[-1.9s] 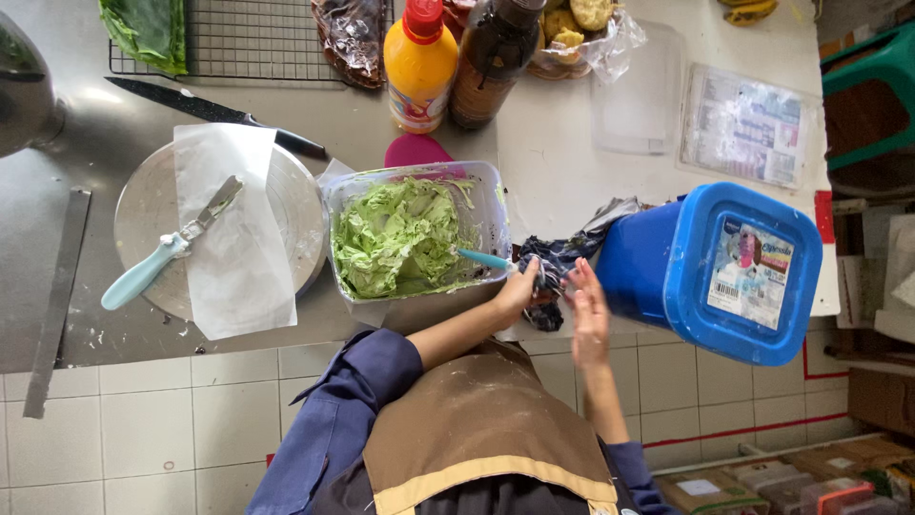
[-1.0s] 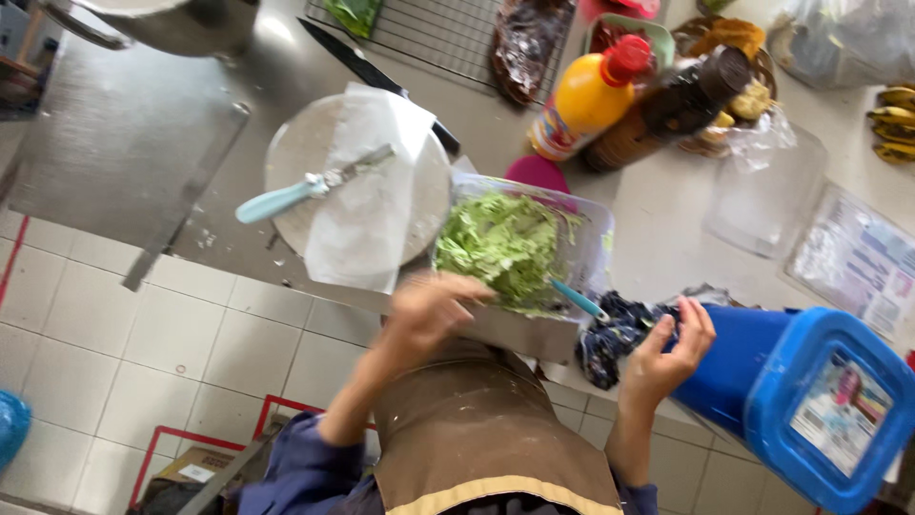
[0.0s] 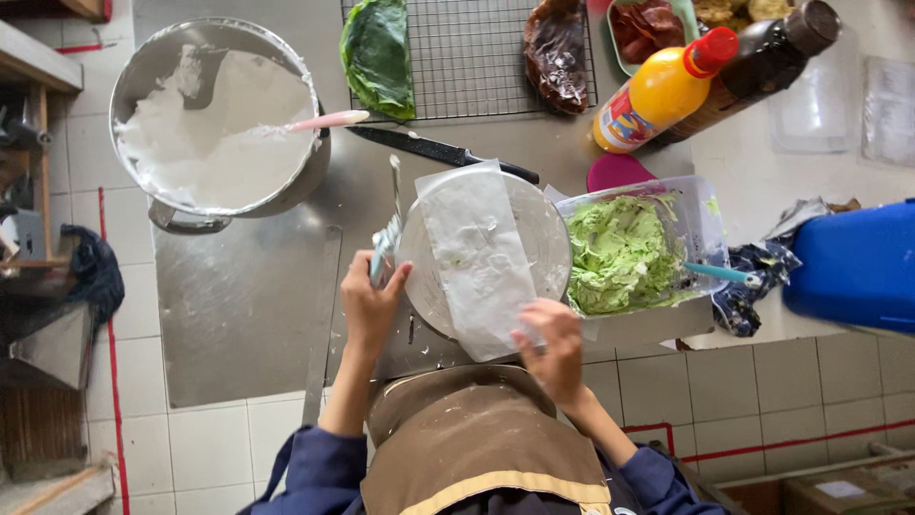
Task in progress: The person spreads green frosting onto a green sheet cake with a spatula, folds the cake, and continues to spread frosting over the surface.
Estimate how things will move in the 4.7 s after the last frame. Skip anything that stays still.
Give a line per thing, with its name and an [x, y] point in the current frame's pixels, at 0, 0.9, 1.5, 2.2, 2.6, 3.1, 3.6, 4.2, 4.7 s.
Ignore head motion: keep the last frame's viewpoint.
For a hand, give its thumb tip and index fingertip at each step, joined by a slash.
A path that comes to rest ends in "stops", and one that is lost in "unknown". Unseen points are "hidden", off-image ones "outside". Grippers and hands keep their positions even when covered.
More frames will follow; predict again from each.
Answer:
offset spatula with light blue handle: [386, 237] [356, 216] [321, 240] [316, 248] [295, 235] [302, 231] [329, 206] [312, 239] [309, 252]
white parchment paper sheet: [478, 260] [454, 263] [448, 252] [452, 244] [496, 263] [436, 242] [441, 246] [439, 285] [447, 252]
left hand: [409, 265]/[384, 269] [384, 233]/[364, 234] [367, 262]/[346, 273] [357, 271]/[336, 280] [345, 258]/[327, 268] [350, 258]/[329, 268] [376, 233]/[348, 240] [350, 252]/[336, 264] [345, 269]/[338, 279]
right hand: [513, 330]/[523, 315] [533, 305]/[531, 284] [554, 260]/[575, 238] [556, 255]/[570, 231] [556, 340]/[565, 343] [492, 344]/[477, 337] [503, 306]/[533, 292] [544, 278]/[546, 278] [539, 239]/[533, 225]

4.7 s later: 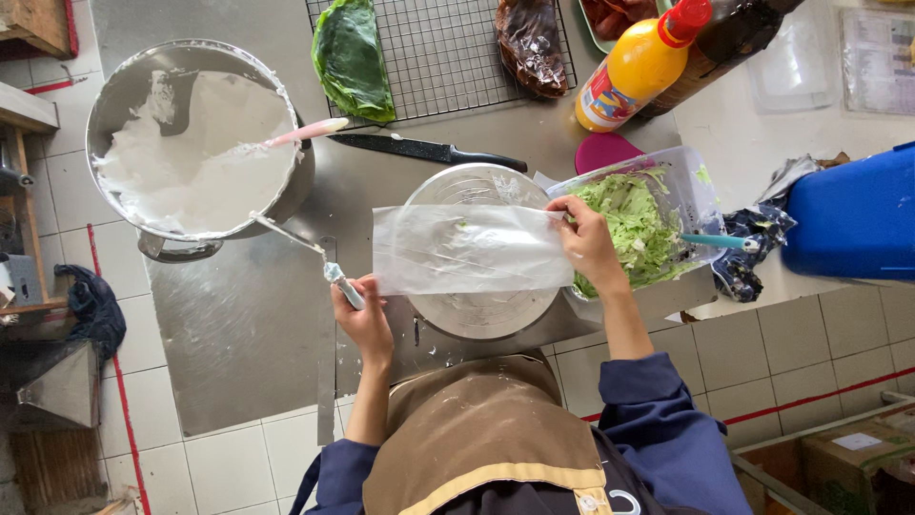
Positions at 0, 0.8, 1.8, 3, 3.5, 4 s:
offset spatula with light blue handle: [330, 267] [332, 278] [371, 257] [597, 254] [638, 301] [620, 286]
white parchment paper sheet: [470, 249] [471, 249] [470, 254] [451, 255] stops
left hand: [368, 279]/[363, 290] [385, 288]/[362, 295] [415, 272]/[379, 276] [493, 295]/[453, 253] [393, 303]/[387, 295] [377, 308]/[396, 291]
right hand: [557, 222]/[549, 209] [561, 214]/[574, 196] [492, 243]/[497, 203] [598, 282]/[625, 269] [651, 331]/[661, 323] [633, 314]/[644, 307]

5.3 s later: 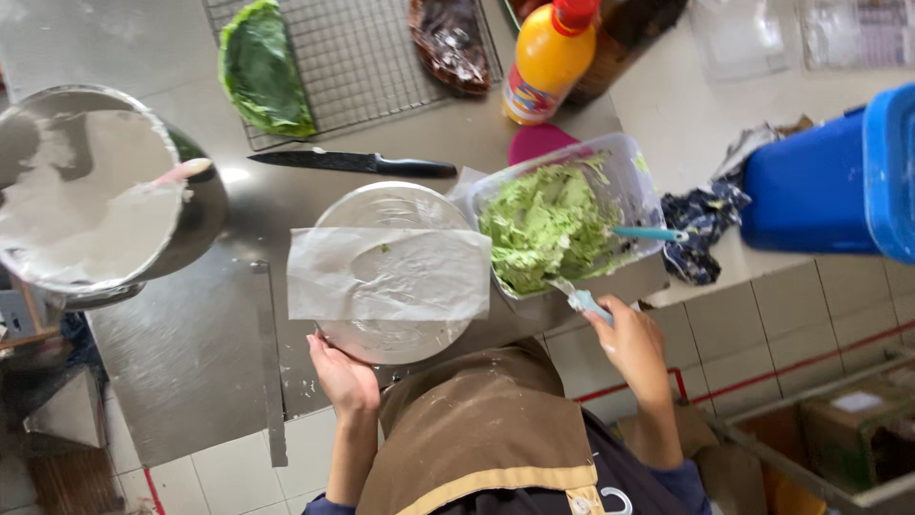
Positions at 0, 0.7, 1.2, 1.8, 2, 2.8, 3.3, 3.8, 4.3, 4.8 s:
green half-round cake sheet: [265, 70] [265, 70] [265, 70] [267, 69] [264, 70] [349, 138] [477, 248] [410, 293] [399, 291] [395, 287]
left hand: [309, 339]/[330, 314] [344, 337]/[356, 319] [319, 181]/[318, 167] [299, 133]/[295, 127] [283, 107]/[281, 108] [316, 126]/[317, 125] [387, 312]/[348, 263] [356, 304]/[348, 289] [343, 294]/[332, 284] [336, 292]/[322, 283]
right hand: [586, 312]/[601, 306] [560, 296]/[586, 293] [442, 314]/[432, 270] [448, 309]/[424, 272] [446, 309]/[422, 272] [425, 275]/[451, 205] [522, 230]/[506, 218] [454, 269]/[447, 259] [456, 260]/[452, 258] [454, 255]/[454, 261]

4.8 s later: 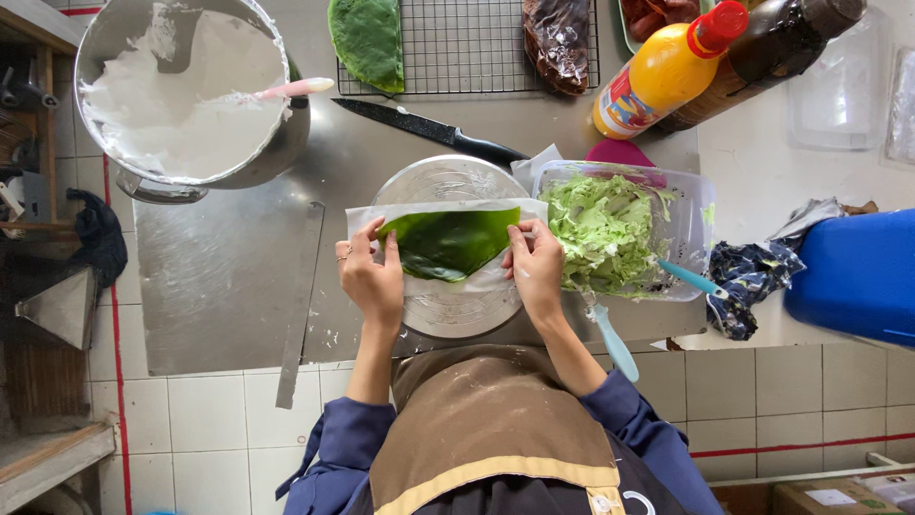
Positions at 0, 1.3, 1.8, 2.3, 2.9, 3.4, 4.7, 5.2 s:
left hand: [390, 233]/[380, 220] [431, 256]/[400, 217] [428, 269]/[403, 268] [423, 262]/[412, 269] [443, 265]/[428, 243] [462, 270]/[411, 224] [455, 247]/[448, 205] [453, 238]/[411, 195]
right hand: [510, 227]/[507, 233] [492, 257]/[488, 214] [494, 274]/[485, 253] [487, 271]/[487, 260] [484, 289]/[485, 266] [469, 257]/[476, 223] [458, 251]/[459, 208] [546, 244]/[558, 198]

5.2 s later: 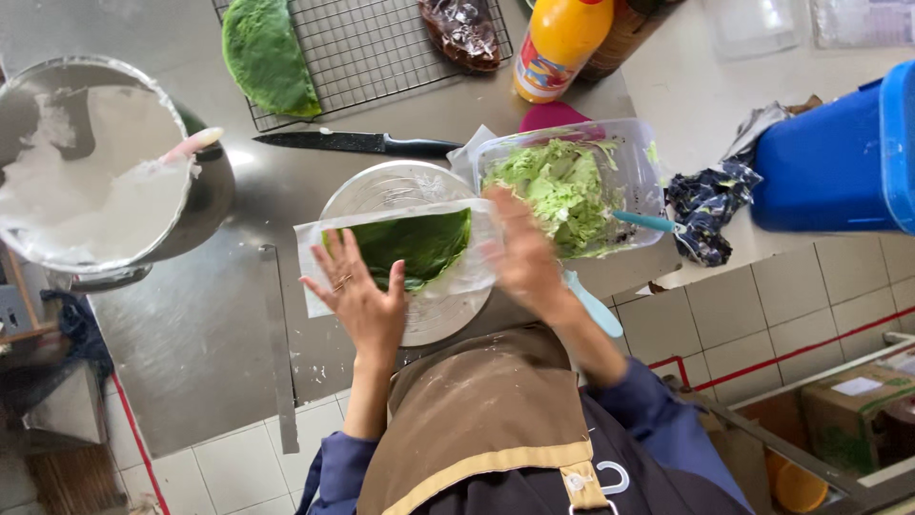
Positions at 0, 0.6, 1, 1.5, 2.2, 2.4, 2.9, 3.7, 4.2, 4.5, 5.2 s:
offset spatula with light blue handle: [575, 283] [575, 283] [575, 283] [575, 283] [575, 283] [575, 283] [575, 283] [575, 283] [581, 270] [633, 277] [464, 270]
teal-handled silicone spatula: [642, 220] [628, 219] [633, 215] [638, 205] [608, 228] [530, 235] [492, 254] [632, 208] stops
left hand: [402, 261]/[348, 229] [510, 308]/[515, 280] [447, 306]/[442, 286] [449, 307]/[447, 289] [358, 278]/[337, 249] [352, 282]/[332, 247] [346, 280]/[352, 246] [350, 302]/[312, 282] [330, 297]/[332, 288] [341, 315]/[342, 303] [373, 336]/[376, 320]
right hand: [495, 242]/[493, 195] [624, 226]/[632, 216] [632, 224]/[640, 215] [641, 211]/[647, 205] [613, 236]/[611, 229] [541, 242]/[533, 232] [523, 256]/[484, 244] [622, 228]/[640, 219] [594, 282]/[609, 270] [647, 293]/[655, 275] [498, 275]/[502, 273]

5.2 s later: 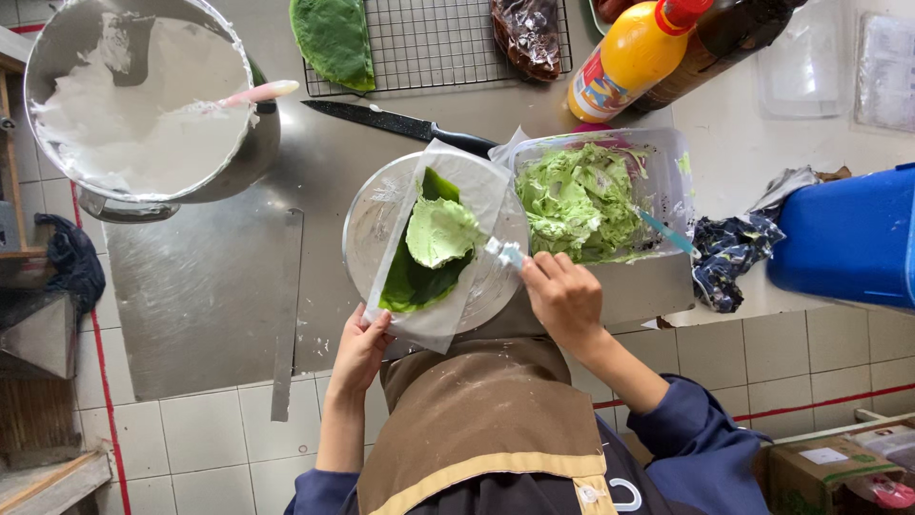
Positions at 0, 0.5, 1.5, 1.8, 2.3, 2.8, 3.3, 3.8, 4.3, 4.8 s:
offset spatula with light blue handle: [508, 253] [499, 262] [490, 270] [478, 291] [472, 317] [474, 285] [481, 271] [467, 318] [471, 282] [499, 260]
right hand: [524, 270]/[528, 270] [524, 274]/[534, 266] [503, 285]/[520, 286] [495, 304]/[508, 299] [490, 324]/[503, 317] [496, 297]/[509, 294] [501, 287]/[516, 283] [492, 326]/[504, 318] [491, 297]/[502, 289] [518, 278]/[534, 273]

